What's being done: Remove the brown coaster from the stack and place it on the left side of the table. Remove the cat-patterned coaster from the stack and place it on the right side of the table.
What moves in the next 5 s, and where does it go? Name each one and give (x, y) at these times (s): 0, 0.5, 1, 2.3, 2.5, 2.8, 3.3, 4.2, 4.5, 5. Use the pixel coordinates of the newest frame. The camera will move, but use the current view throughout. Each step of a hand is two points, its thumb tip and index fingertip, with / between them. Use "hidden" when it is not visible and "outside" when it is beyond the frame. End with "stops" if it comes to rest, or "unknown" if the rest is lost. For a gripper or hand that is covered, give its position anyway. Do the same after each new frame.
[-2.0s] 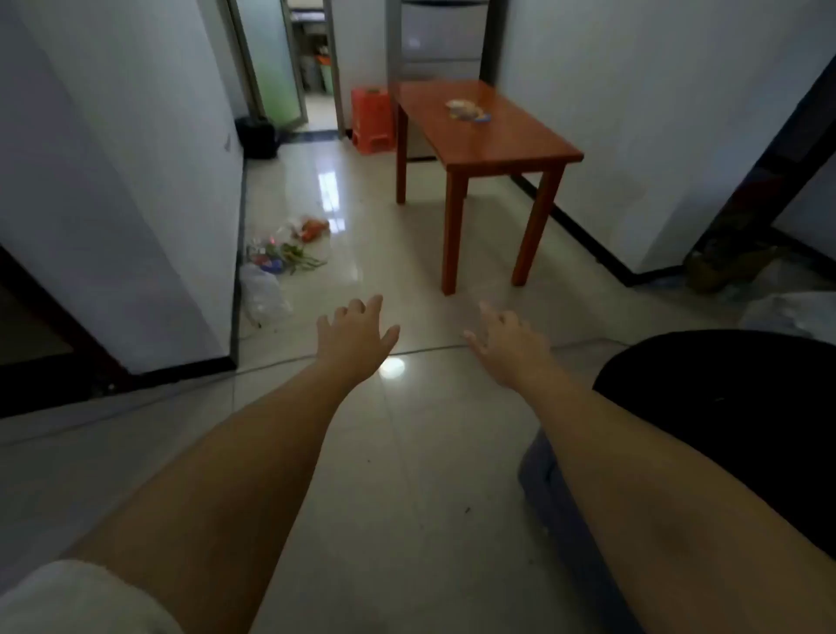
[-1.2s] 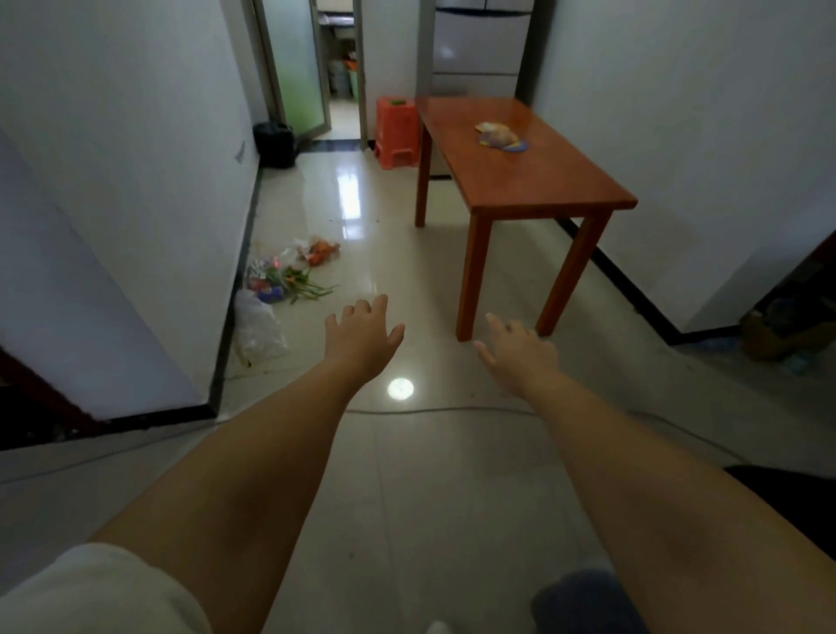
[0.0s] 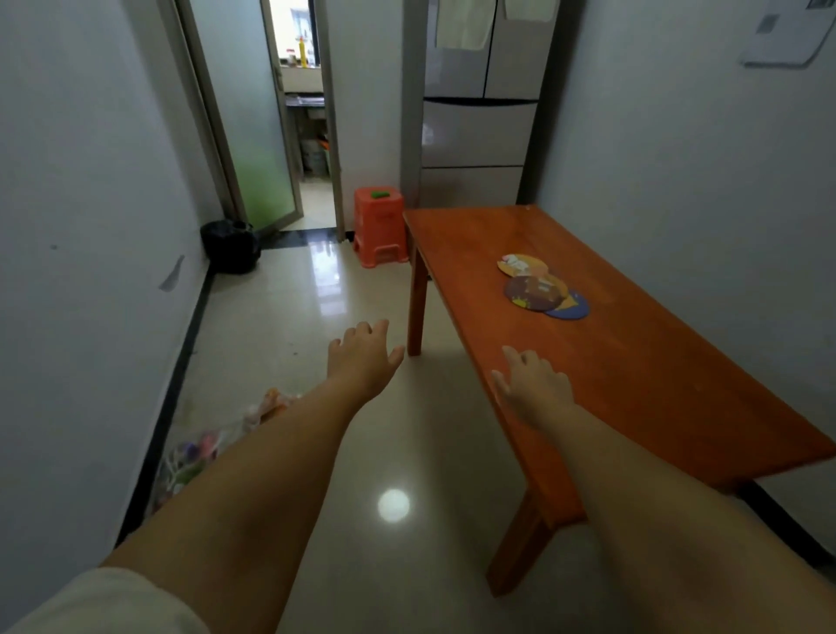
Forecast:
brown bear coaster: (533, 293) (533, 293) (533, 293) (511, 247) (489, 237) (458, 227) (450, 239) stops
left hand: (401, 346)/(382, 323) (460, 253)/(451, 242) (503, 255)/(507, 247) (493, 241)/(494, 232) (472, 234)/(473, 225) (452, 224)/(449, 216) (447, 231)/(449, 230) (526, 264)/(528, 266) stops
right hand: (492, 369)/(505, 347) (516, 278)/(531, 271) (546, 290)/(567, 284) (536, 262)/(536, 258) (512, 247)/(511, 245) (477, 241)/(476, 234) (461, 246)/(470, 252) (557, 284)/(553, 284) (557, 296)/(552, 288) (562, 299)/(562, 300)

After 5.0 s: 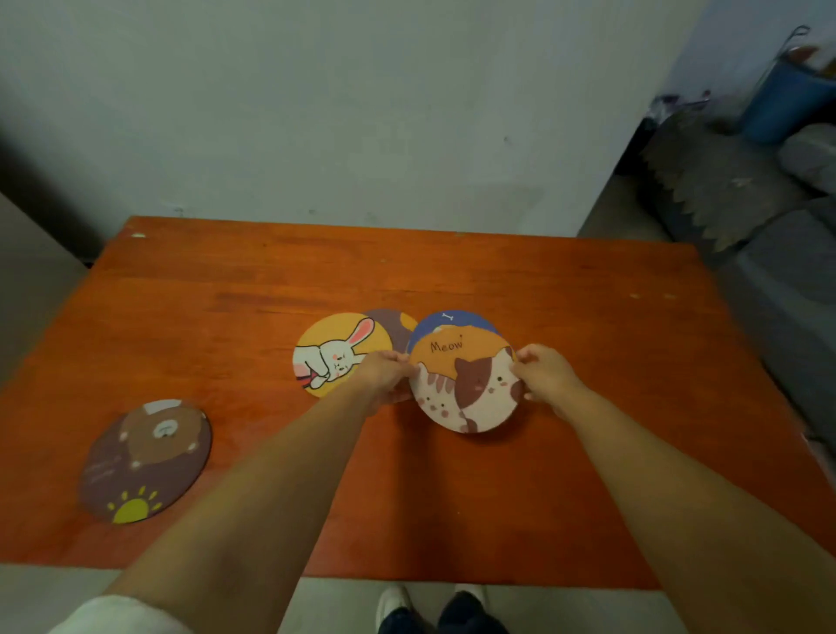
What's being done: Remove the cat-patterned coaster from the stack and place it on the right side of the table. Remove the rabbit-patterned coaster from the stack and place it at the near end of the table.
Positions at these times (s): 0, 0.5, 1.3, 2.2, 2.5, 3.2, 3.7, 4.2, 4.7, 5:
orange cat coaster: (465, 379) (553, 473) (552, 483) stops
yellow rabbit coaster: (342, 354) (342, 354) (342, 354) (344, 357) (351, 340) (717, 386) outside outside (724, 288) (711, 327)
left hand: (419, 368)/(413, 372) (504, 464)/(501, 469) (447, 416)/(430, 411) (300, 355)/(291, 354) (304, 339)/(305, 335) (658, 338)/(669, 343) outside outside (680, 307)/(697, 306) (691, 370)/(704, 364)
right hand: (513, 362)/(512, 363) (603, 452)/(603, 457) (571, 401)/(565, 378) (389, 335)/(389, 337) (395, 318)/(393, 320) (783, 383)/(785, 384) outside outside (699, 255)/(699, 254) (665, 298)/(661, 294)

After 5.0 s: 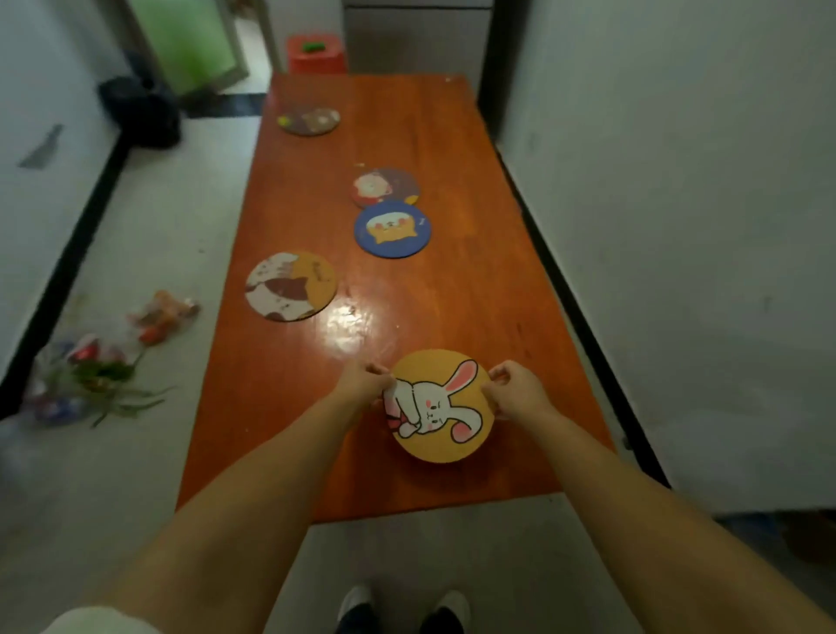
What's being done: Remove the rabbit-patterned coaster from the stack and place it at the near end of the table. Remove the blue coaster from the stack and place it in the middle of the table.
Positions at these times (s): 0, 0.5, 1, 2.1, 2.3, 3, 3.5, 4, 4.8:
yellow rabbit coaster: (439, 405) (425, 431) stops
blue dog coaster: (392, 229) (392, 229) (392, 229) (392, 229) (392, 229) (396, 228) (401, 226) (454, 244) (490, 282)
left hand: (389, 389)/(387, 383) (373, 408)/(363, 396) (469, 297)/(457, 297) (519, 227)/(524, 229) (479, 212)/(480, 214) (395, 255)/(380, 274) (399, 251)/(396, 247) (442, 268)/(443, 272) (459, 284)/(449, 292)
right hand: (483, 383)/(488, 380) (465, 409)/(480, 389) (579, 312)/(589, 317) (580, 197)/(580, 200) (530, 178)/(531, 181) (393, 197)/(380, 201) (392, 206)/(397, 188) (438, 218)/(450, 203) (453, 225)/(449, 219)

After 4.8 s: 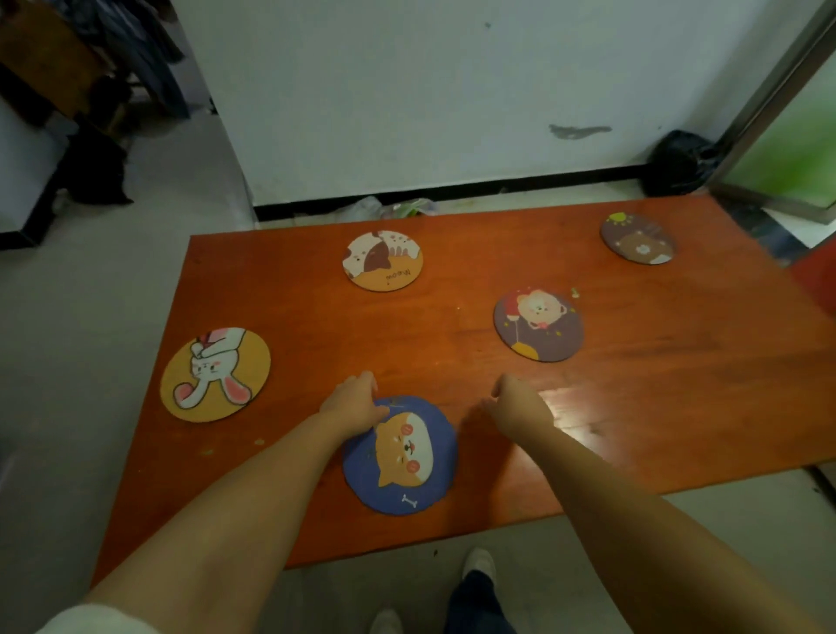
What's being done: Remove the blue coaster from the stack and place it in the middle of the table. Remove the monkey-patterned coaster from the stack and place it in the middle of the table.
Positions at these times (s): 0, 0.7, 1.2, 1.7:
purple monkey coaster: (538, 324) (539, 327) (559, 326) (697, 341)
left hand: (388, 407)/(377, 396) (486, 317)/(500, 317) (515, 315)/(518, 315) (649, 331)/(661, 329)
right hand: (482, 397)/(496, 395) (584, 309)/(582, 317) (595, 310)/(612, 308) (727, 319)/(742, 319)

